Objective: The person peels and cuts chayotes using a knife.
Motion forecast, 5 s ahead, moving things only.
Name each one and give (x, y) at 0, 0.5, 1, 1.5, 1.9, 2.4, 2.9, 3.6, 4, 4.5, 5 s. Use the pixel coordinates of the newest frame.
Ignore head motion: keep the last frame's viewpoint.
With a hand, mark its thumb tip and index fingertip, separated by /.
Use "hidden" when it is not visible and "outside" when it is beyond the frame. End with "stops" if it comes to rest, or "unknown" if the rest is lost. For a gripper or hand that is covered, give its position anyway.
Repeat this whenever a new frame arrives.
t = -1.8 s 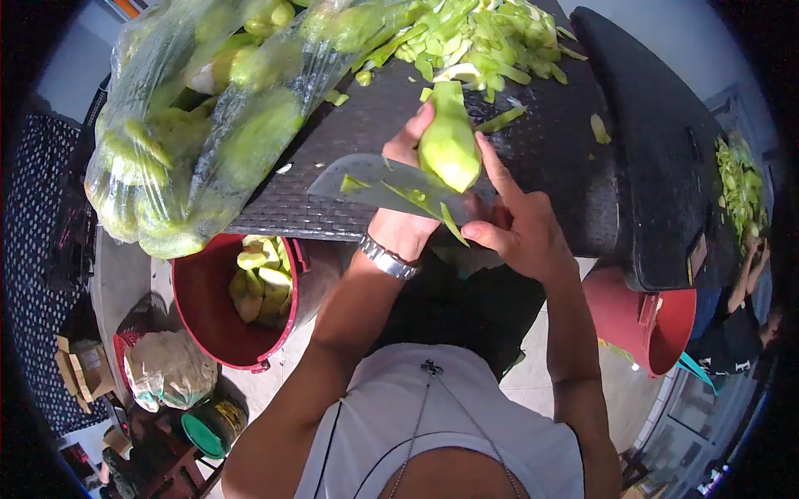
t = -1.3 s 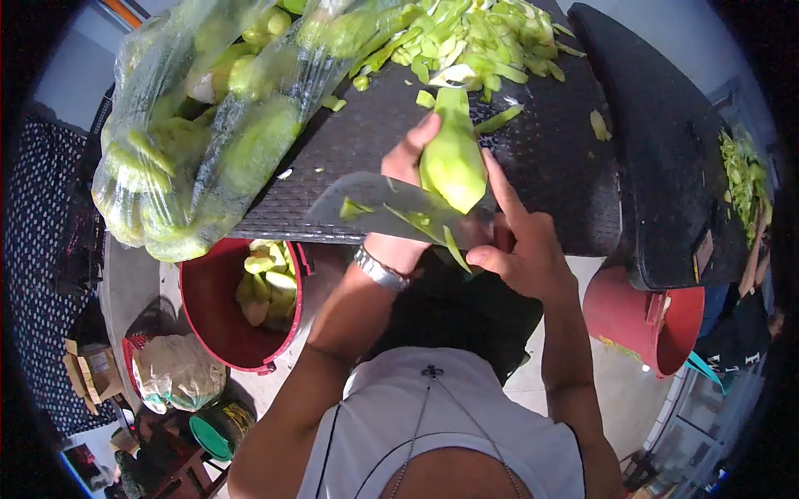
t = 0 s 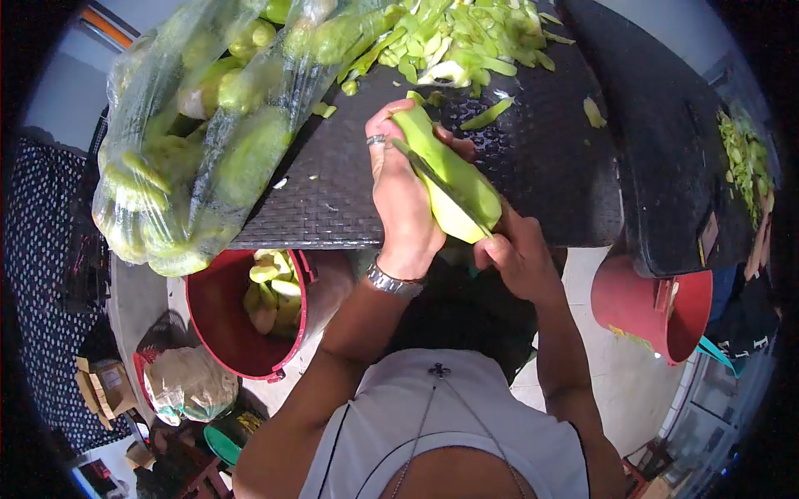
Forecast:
large knife with red handle: (452, 200) (472, 199) (478, 190) (469, 193) (476, 195) (469, 200) (472, 191) (476, 180) (492, 179) (462, 121) (569, 134)
peeled chayote half: (443, 181) (457, 203) (462, 194) (453, 197) (457, 197) (448, 199) (455, 189) (457, 186) (460, 181) (434, 135) (445, 125)
left hand: (380, 120)/(410, 107) (476, 153)/(473, 109) (488, 140)/(488, 123) (465, 143)/(480, 133) (468, 141)/(484, 136) (450, 150)/(459, 147) (475, 166)/(448, 153) (450, 204)/(457, 152) (456, 197)/(467, 146) (462, 144)/(436, 111) (467, 147)/(419, 112)
right hand: (478, 237)/(475, 180) (485, 223)/(495, 185) (493, 221)/(505, 194) (484, 244)/(506, 196) (489, 252)/(514, 192) (492, 248)/(500, 204) (504, 185)/(486, 155) (500, 197)/(516, 179) (492, 194)/(509, 176) (478, 177)/(494, 180) (564, 174)/(555, 177)

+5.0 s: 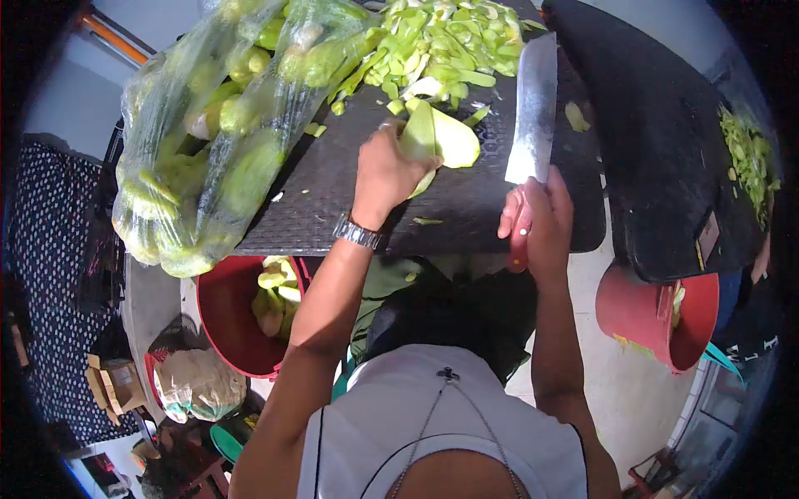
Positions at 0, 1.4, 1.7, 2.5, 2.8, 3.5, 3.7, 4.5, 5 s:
large knife with red handle: (532, 140) (378, 158) (397, 133) (462, 77) (502, 72) (448, 176) (453, 181) (443, 185) (474, 148)
peeled chayote half: (419, 140) (409, 137) (386, 153) (366, 140) (383, 145) (395, 148) (400, 150) (417, 159) (396, 152)
left hand: (440, 159)/(396, 128) (355, 118)/(372, 118) (370, 128)/(387, 116) (331, 121)/(368, 101) (349, 123)/(391, 110) (363, 122)/(396, 110) (369, 125)/(402, 115) (387, 127)/(421, 123) (351, 130)/(390, 114)
right hand: (527, 179)/(520, 183) (401, 193)/(441, 128) (415, 165)/(433, 137) (457, 79)/(463, 91) (495, 74)/(510, 80) (459, 205)/(456, 225) (461, 211)/(456, 229) (447, 210)/(435, 223) (474, 169)/(461, 177)

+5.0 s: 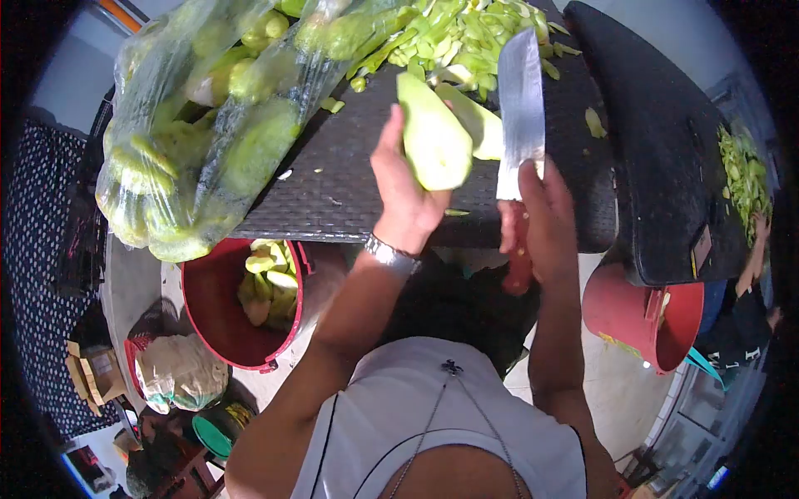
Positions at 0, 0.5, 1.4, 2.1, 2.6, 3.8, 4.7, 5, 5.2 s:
large knife with red handle: (522, 143) (418, 172) (411, 159) (408, 162) (414, 150) (471, 125) (469, 156) (462, 158) (460, 165)
peeled chayote half: (434, 137) (424, 119) (432, 132) (417, 128) (437, 137) (406, 130) (438, 150) stops
left hand: (389, 107)/(431, 96) (360, 102)/(428, 86) (381, 132)/(435, 109) (342, 118)/(415, 101) (365, 125)/(431, 112) (359, 96)/(415, 92) (407, 107)/(450, 109) (400, 103)/(444, 103) (406, 100)/(449, 104)
right hand: (522, 165)/(504, 171) (451, 216)/(486, 181) (442, 202)/(477, 176) (439, 212)/(483, 179) (443, 196)/(481, 171) (494, 141)/(457, 173) (477, 182)/(466, 201) (473, 186)/(455, 202) (470, 191)/(451, 207)

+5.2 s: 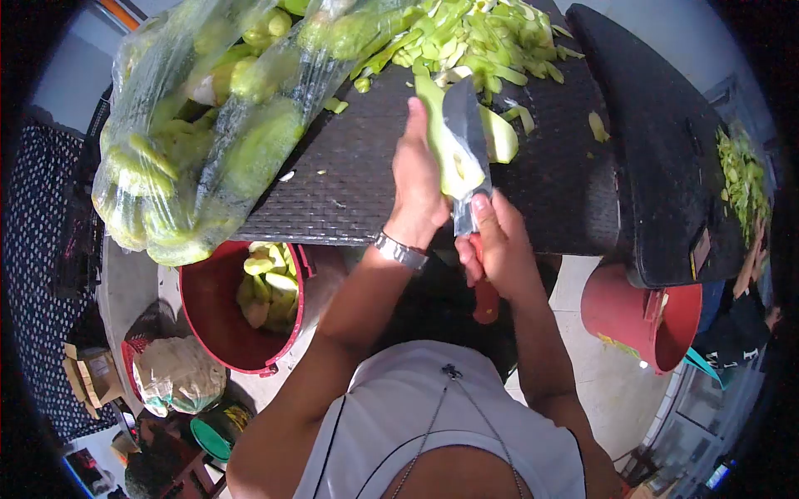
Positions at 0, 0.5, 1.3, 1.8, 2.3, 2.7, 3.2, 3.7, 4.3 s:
large knife with red handle: (468, 168) (533, 45) (480, 182) (486, 173) (489, 180) (493, 174) (489, 177) (485, 172) (574, 101)
peeled chayote half: (447, 147) (426, 143) (425, 138) (442, 146) (443, 148) (445, 150) (447, 150) (456, 159) (429, 150)
left hand: (414, 102)/(457, 107) (392, 106)/(446, 109) (391, 97)/(435, 99) (414, 105)/(446, 109) (407, 105)/(453, 110) (411, 108)/(446, 115) (421, 109)/(456, 114) (432, 116)/(467, 123) (392, 114)/(444, 116)
right hand: (478, 195)/(459, 211) (529, 53)/(526, 69) (497, 214)/(495, 236) (499, 198)/(492, 218) (496, 209)/(488, 229) (502, 202)/(492, 217) (494, 204)/(482, 217) (493, 197)/(479, 214) (572, 113)/(560, 130)

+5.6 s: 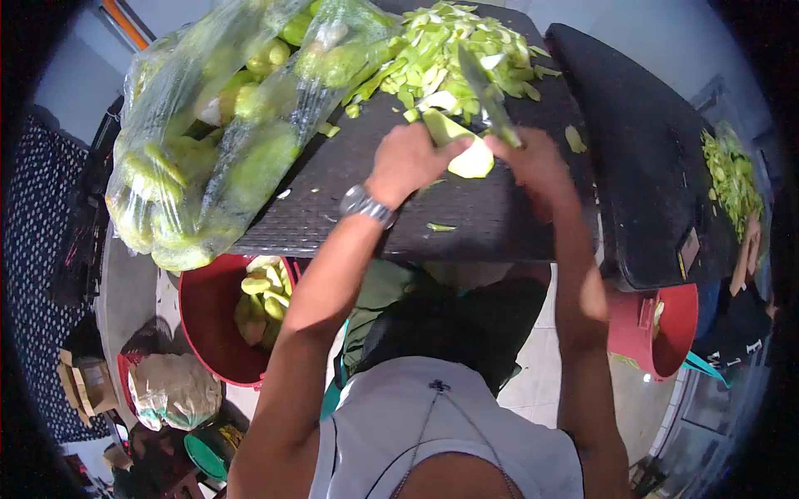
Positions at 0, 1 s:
large knife with red handle: (496, 110) (424, 150)
peeled chayote half: (462, 147) (445, 116)
left hand: (465, 150)/(428, 151) (422, 98)/(445, 100)
right hand: (488, 136)/(501, 141) (440, 196)/(494, 131)

